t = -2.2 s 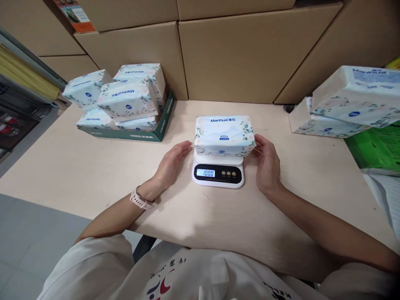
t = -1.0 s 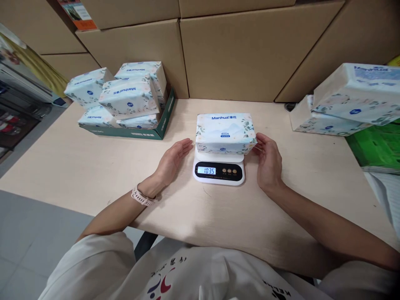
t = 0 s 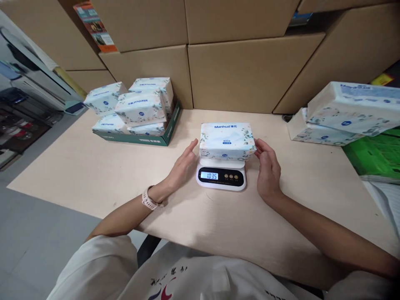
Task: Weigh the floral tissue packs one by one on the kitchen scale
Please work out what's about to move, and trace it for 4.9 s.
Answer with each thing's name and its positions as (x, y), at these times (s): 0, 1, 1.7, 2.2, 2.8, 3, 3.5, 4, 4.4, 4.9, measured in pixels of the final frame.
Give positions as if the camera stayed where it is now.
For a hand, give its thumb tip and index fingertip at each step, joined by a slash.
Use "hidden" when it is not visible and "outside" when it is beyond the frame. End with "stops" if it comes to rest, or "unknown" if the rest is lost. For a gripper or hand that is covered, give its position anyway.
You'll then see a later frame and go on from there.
floral tissue pack: (353, 107) (353, 107) (353, 107) (294, 100) (225, 138) stops
left hand: (197, 150)/(202, 142) (105, 74)/(123, 68) unknown
right hand: (263, 150)/(254, 140) (167, 111)/(169, 92) outside (315, 113)/(294, 116) (262, 149)/(251, 139) (270, 144)/(256, 140) (269, 144)/(254, 142) (267, 145)/(253, 143) stops

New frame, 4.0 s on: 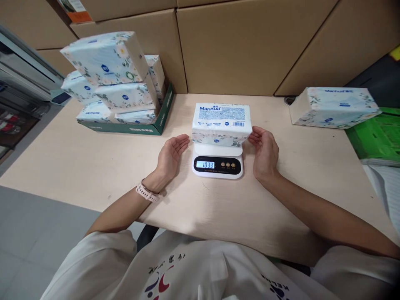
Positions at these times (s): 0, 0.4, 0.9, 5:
floral tissue pack: (334, 107) (334, 107) (334, 107) (328, 98)
left hand: (176, 136)/(186, 137) (176, 137)/(186, 136) (176, 137)/(186, 137) (337, 73)/(327, 73)
right hand: (266, 130)/(252, 128) (265, 130)/(252, 129) (265, 130)/(251, 129) (377, 95)/(348, 86)

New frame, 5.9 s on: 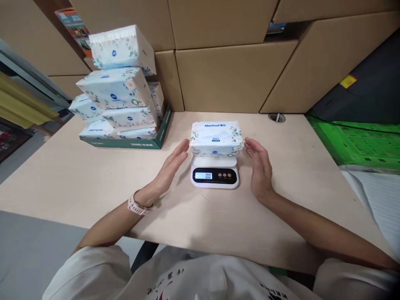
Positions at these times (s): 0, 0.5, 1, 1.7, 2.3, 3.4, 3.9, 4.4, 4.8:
floral tissue pack: (114, 88) (114, 88) (114, 88) (114, 88) (114, 88) (114, 88) (114, 88) (116, 88) (196, 122)
floral tissue pack: (216, 138) (216, 138) (216, 138) (216, 138) (216, 138) (52, 117) (86, 113) stops
left hand: (186, 151)/(187, 137) (181, 153)/(183, 144) (181, 153)/(183, 144) (179, 148)/(181, 136) (189, 148)/(188, 134) (21, 122)/(27, 116) unknown
right hand: (254, 152)/(248, 140) (263, 145)/(253, 142) (260, 146)/(251, 143) (256, 148)/(249, 137) (250, 147)/(246, 135) (63, 149)/(72, 125) (132, 122)/(131, 106) (121, 68)/(143, 79) (225, 144)/(215, 115)

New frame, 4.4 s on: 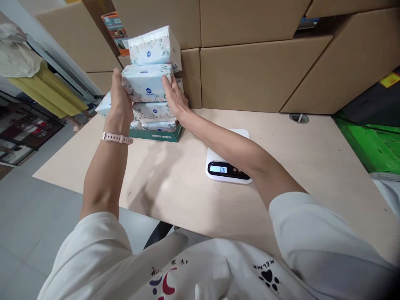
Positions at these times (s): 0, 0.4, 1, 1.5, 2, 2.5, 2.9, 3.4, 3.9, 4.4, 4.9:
floral tissue pack: (147, 83) (221, 113) (232, 136) (233, 135) (233, 135) (233, 135) (233, 135) (233, 135) (233, 135) (233, 135) (307, 131)
left hand: (113, 68)/(133, 67) (200, 132)/(201, 99) (221, 150)/(216, 127) (195, 135)/(202, 133) (200, 138)/(205, 137) (202, 140)/(206, 137) (202, 140)/(205, 139) (202, 142)/(204, 141) (198, 140)/(201, 142) (200, 135)/(212, 137) (300, 126)/(316, 134)
right hand: (156, 63)/(170, 74) (250, 133)/(239, 108) (257, 146)/(252, 128) (281, 138)/(263, 133) (278, 139)/(260, 135) (277, 140)/(257, 138) (273, 141)/(256, 144) (272, 143)/(257, 144) (270, 142)/(258, 140) (251, 147)/(254, 125) unknown

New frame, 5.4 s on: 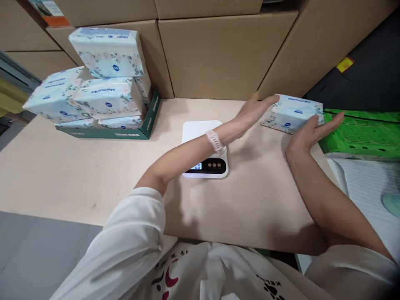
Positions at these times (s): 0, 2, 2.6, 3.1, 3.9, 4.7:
floral tissue pack: (109, 97) (206, 127) stops
left hand: (259, 93)/(262, 101) (183, 133)/(180, 139) (172, 117)/(174, 123) (176, 125)/(176, 125) (176, 128)/(177, 126) (177, 129)/(177, 126)
right hand: (315, 119)/(339, 107) (231, 138)/(225, 120) (251, 134)/(240, 131) (248, 135)/(238, 132) (245, 136)/(234, 134) (245, 137)/(235, 134)

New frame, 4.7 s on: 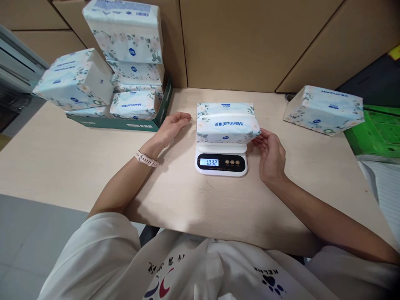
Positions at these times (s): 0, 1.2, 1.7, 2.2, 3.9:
floral tissue pack: (72, 82) (72, 82) (72, 82) (72, 82) (32, 36)
floral tissue pack: (227, 122) (260, 126) (341, 144) (331, 126) (331, 126)
left hand: (192, 122)/(192, 119) (232, 137)/(231, 144) (329, 147)/(316, 145) (311, 126)/(307, 114) outside/(11, 21)
right hand: (271, 133)/(256, 130) (293, 137)/(276, 128) (367, 158)/(368, 158) (376, 137)/(384, 130) unknown

